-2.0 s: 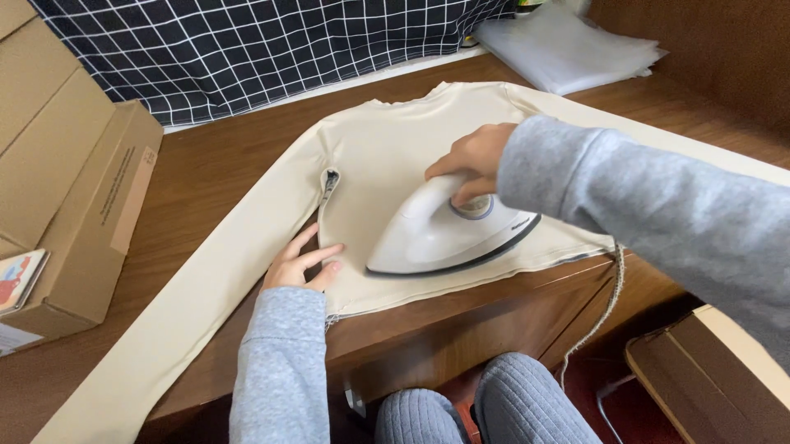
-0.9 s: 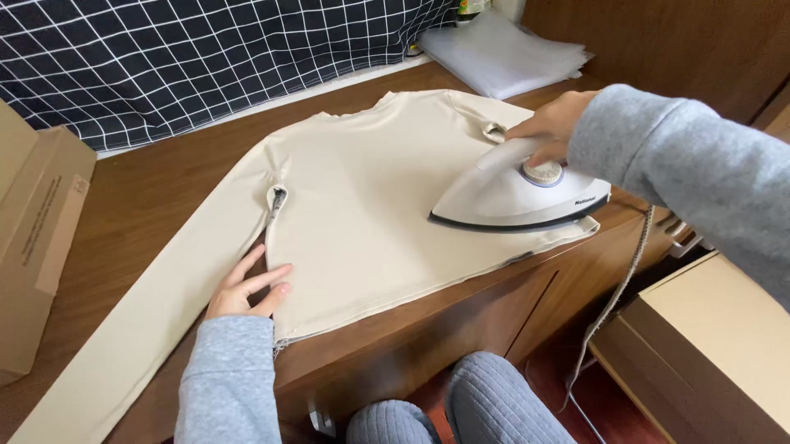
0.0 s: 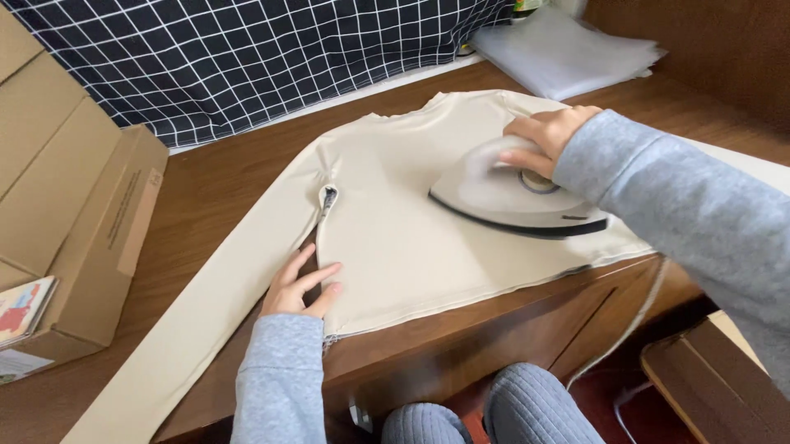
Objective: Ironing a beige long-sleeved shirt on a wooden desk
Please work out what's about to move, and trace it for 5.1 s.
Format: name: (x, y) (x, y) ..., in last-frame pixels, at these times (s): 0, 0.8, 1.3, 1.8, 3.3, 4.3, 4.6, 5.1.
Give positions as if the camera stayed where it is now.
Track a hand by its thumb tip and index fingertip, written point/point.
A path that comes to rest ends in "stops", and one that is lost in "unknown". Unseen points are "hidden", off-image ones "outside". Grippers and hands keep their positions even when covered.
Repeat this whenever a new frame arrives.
white electric iron: (516, 189) (502, 186) (510, 183) (507, 178) (502, 172) (516, 165) (515, 165) (550, 194)
left hand: (339, 292)/(338, 266) (396, 214)/(377, 194) (400, 223)/(381, 204) stops
right hand: (505, 158)/(507, 134) (484, 164)/(486, 135) (497, 152)/(500, 126) (496, 155)/(505, 125) (493, 149)/(499, 118) (502, 143)/(520, 114) (503, 139)/(528, 114) (546, 175)/(545, 137)

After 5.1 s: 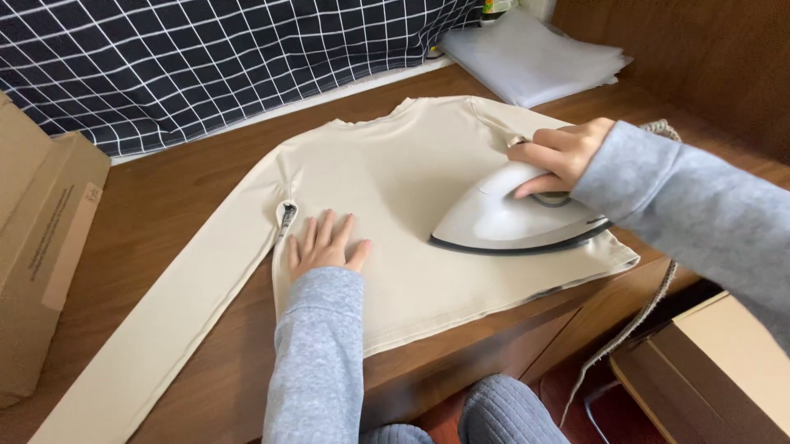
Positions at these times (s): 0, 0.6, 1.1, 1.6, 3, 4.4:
white electric iron: (521, 212) (539, 224) (524, 205) (491, 216) (466, 209) (489, 179)
left hand: (366, 243)/(350, 217) (367, 244)/(348, 221) (366, 246)/(352, 224) (315, 266)/(320, 246) (301, 315)/(294, 286) (354, 228)/(331, 209)
right hand: (516, 193)/(515, 152) (531, 208)/(539, 168) (509, 189)/(513, 146) (473, 189)/(489, 152) (450, 191)/(477, 151) (463, 139)/(496, 124)

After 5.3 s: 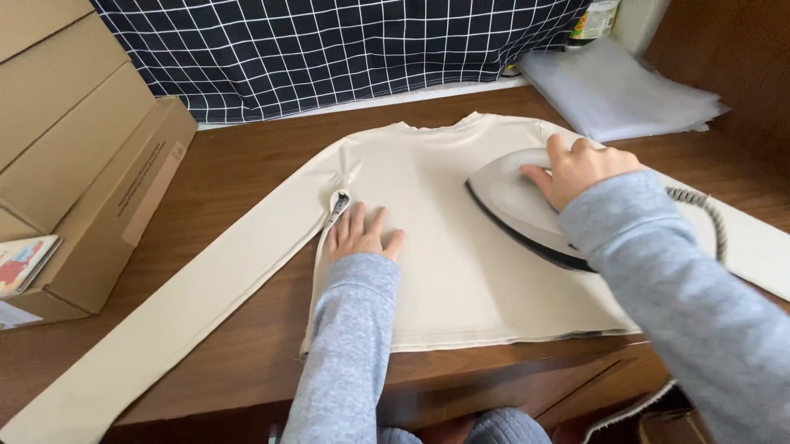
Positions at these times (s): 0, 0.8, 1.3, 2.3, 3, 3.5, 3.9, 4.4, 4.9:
white electric iron: (539, 207) (531, 207) (523, 205) (512, 201) (506, 203) (510, 200) (514, 196) stops
right hand: (531, 169)/(565, 153) (517, 181)/(547, 153) (515, 173)/(551, 154) (503, 170)/(538, 152) (493, 172)/(529, 154) (499, 168)/(537, 154) (505, 163)/(541, 148) (504, 158)/(539, 146) (502, 154)/(539, 141)

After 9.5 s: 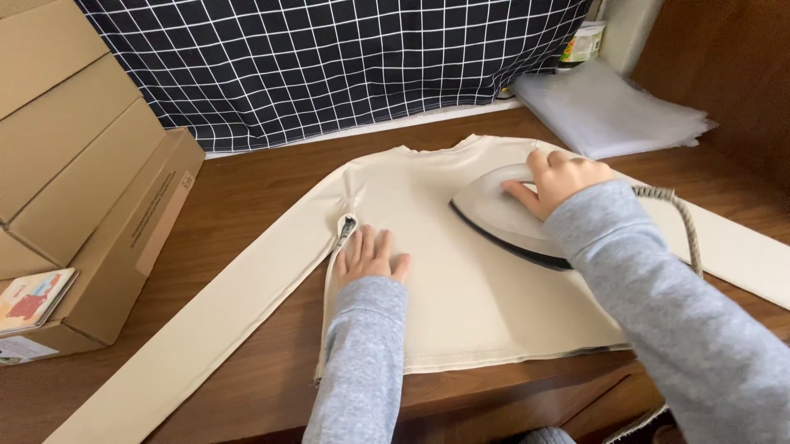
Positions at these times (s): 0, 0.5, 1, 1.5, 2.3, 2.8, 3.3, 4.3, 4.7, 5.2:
right hand: (507, 183)/(543, 167) (507, 190)/(538, 166) (506, 195)/(533, 170) (508, 196)/(535, 170) (510, 181)/(555, 166) (509, 189)/(548, 169) (512, 198)/(540, 172) stops

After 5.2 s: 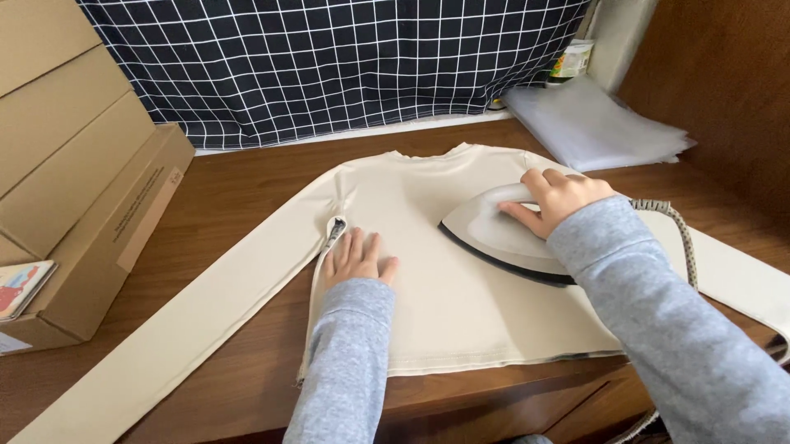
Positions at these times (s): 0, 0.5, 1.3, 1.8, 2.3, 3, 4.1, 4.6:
white electric iron: (516, 233) (518, 233) (522, 226) (522, 226) (527, 227) (546, 248) (587, 290) (557, 248)
right hand: (505, 206)/(531, 182) (506, 207)/(532, 185) (511, 197)/(547, 178) (512, 199)/(544, 176) (513, 196)/(549, 181) (531, 231)/(545, 201) (579, 276)/(598, 240) (544, 230)/(569, 198)

